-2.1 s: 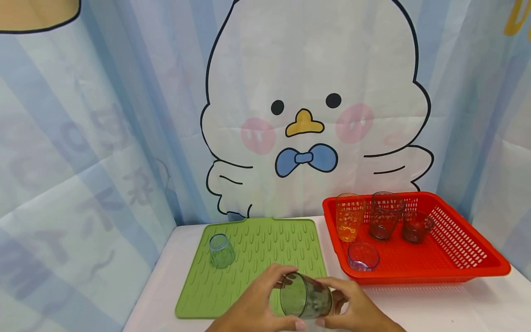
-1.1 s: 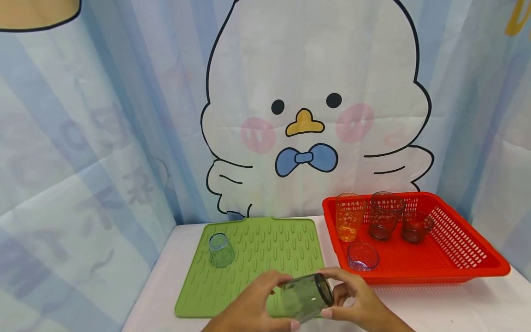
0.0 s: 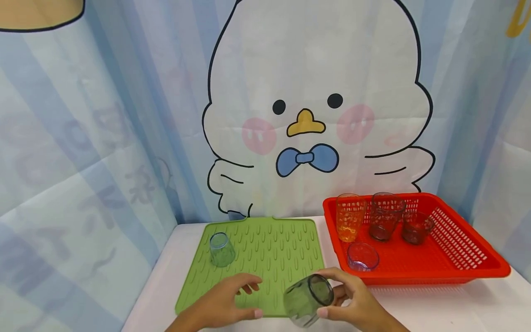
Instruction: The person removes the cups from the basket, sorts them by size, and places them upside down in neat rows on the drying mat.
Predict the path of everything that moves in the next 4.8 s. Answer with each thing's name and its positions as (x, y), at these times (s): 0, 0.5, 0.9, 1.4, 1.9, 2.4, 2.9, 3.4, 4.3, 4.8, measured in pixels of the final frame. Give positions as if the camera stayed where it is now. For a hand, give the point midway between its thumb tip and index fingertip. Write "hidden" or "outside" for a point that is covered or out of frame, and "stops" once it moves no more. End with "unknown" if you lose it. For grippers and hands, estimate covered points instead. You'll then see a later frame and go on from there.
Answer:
smoky gray faceted cup: (309, 299) (309, 297) (310, 292) (304, 288) (287, 283) (272, 272) (259, 259) (253, 249) (249, 246) (248, 247)
left hand: (264, 293) (224, 288) (209, 290) (207, 295) stops
right hand: (318, 289) (318, 287) (316, 282) (309, 279) (291, 273) (272, 265) (257, 252) (251, 242) stops

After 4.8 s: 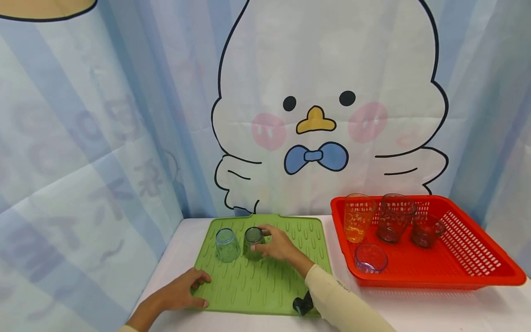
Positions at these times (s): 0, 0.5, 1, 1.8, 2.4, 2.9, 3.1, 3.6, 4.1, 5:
clear blue faceted cup: (370, 259) (370, 259) (370, 259) (370, 259) (370, 259) (370, 259) (370, 259) (371, 258) (371, 257) (383, 242)
left hand: (212, 292) (212, 292) (212, 291) (212, 291) (212, 291) (212, 291) (212, 291) (212, 291) (212, 290) (223, 281)
right hand: (256, 235) (261, 238) (270, 248) (311, 258) (355, 238) (367, 248) (369, 251) (372, 258) (372, 256) (382, 241)

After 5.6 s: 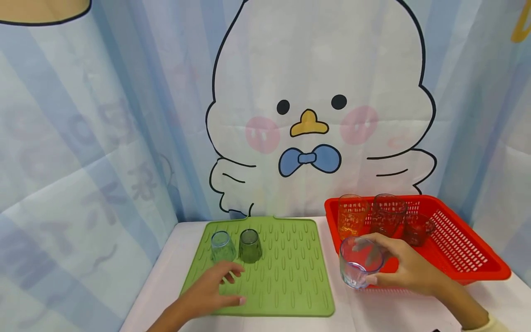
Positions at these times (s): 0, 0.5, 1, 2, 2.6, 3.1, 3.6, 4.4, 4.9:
clear blue faceted cup: (361, 263) (344, 283) (321, 298) (313, 309) (316, 301) (315, 304) (306, 307) stops
left hand: (248, 283) (273, 287) (296, 294) (310, 303) (312, 294) (311, 297) (307, 297) (300, 300) (299, 305)
right hand: (360, 258) (345, 278) (324, 294) (314, 302) (304, 303) (303, 306) (308, 310) (320, 297) (317, 295)

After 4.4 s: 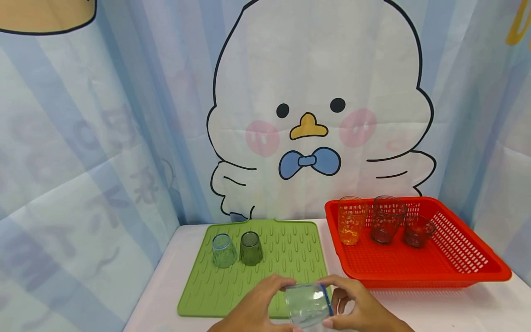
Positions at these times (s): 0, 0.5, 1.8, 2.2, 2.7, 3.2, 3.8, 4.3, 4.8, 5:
clear blue faceted cup: (308, 304) (306, 306) (312, 304) (313, 300) (304, 288) (288, 275) (281, 258) (279, 252) stops
left hand: (301, 301) (300, 306) (234, 293) (219, 293) (217, 297) stops
right hand: (321, 298) (317, 297) (318, 295) (317, 290) (307, 278) (290, 265) (280, 249) (277, 242) stops

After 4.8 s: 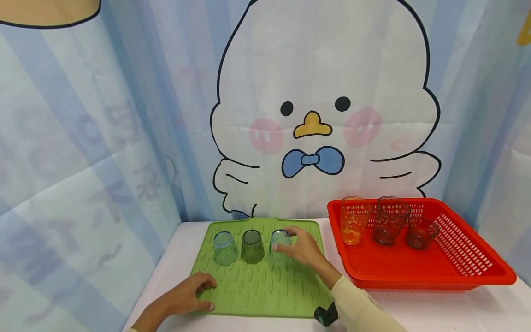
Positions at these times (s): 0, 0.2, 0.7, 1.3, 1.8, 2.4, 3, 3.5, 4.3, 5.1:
right hand: (279, 238) (277, 239) (278, 238) (279, 237) (284, 246) (315, 257) (380, 219) (407, 203) (417, 213) unknown

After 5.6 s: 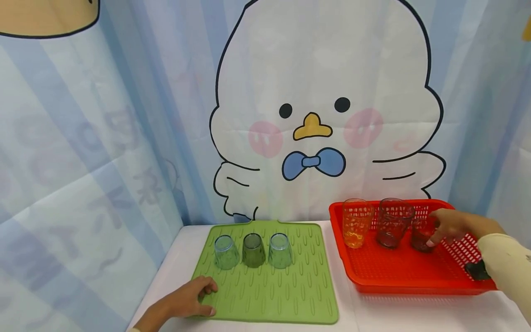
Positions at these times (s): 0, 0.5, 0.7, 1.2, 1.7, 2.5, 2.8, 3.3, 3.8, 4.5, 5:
short gray transparent mug: hidden (426, 235) (426, 233) (427, 229) (431, 226) (421, 228) (411, 230) (384, 244) (358, 265) (322, 293) (309, 307)
left hand: (219, 299) (219, 299) (219, 299) (219, 299) (218, 300) (219, 299) (222, 300) (243, 294) (270, 292) (296, 297) (306, 301)

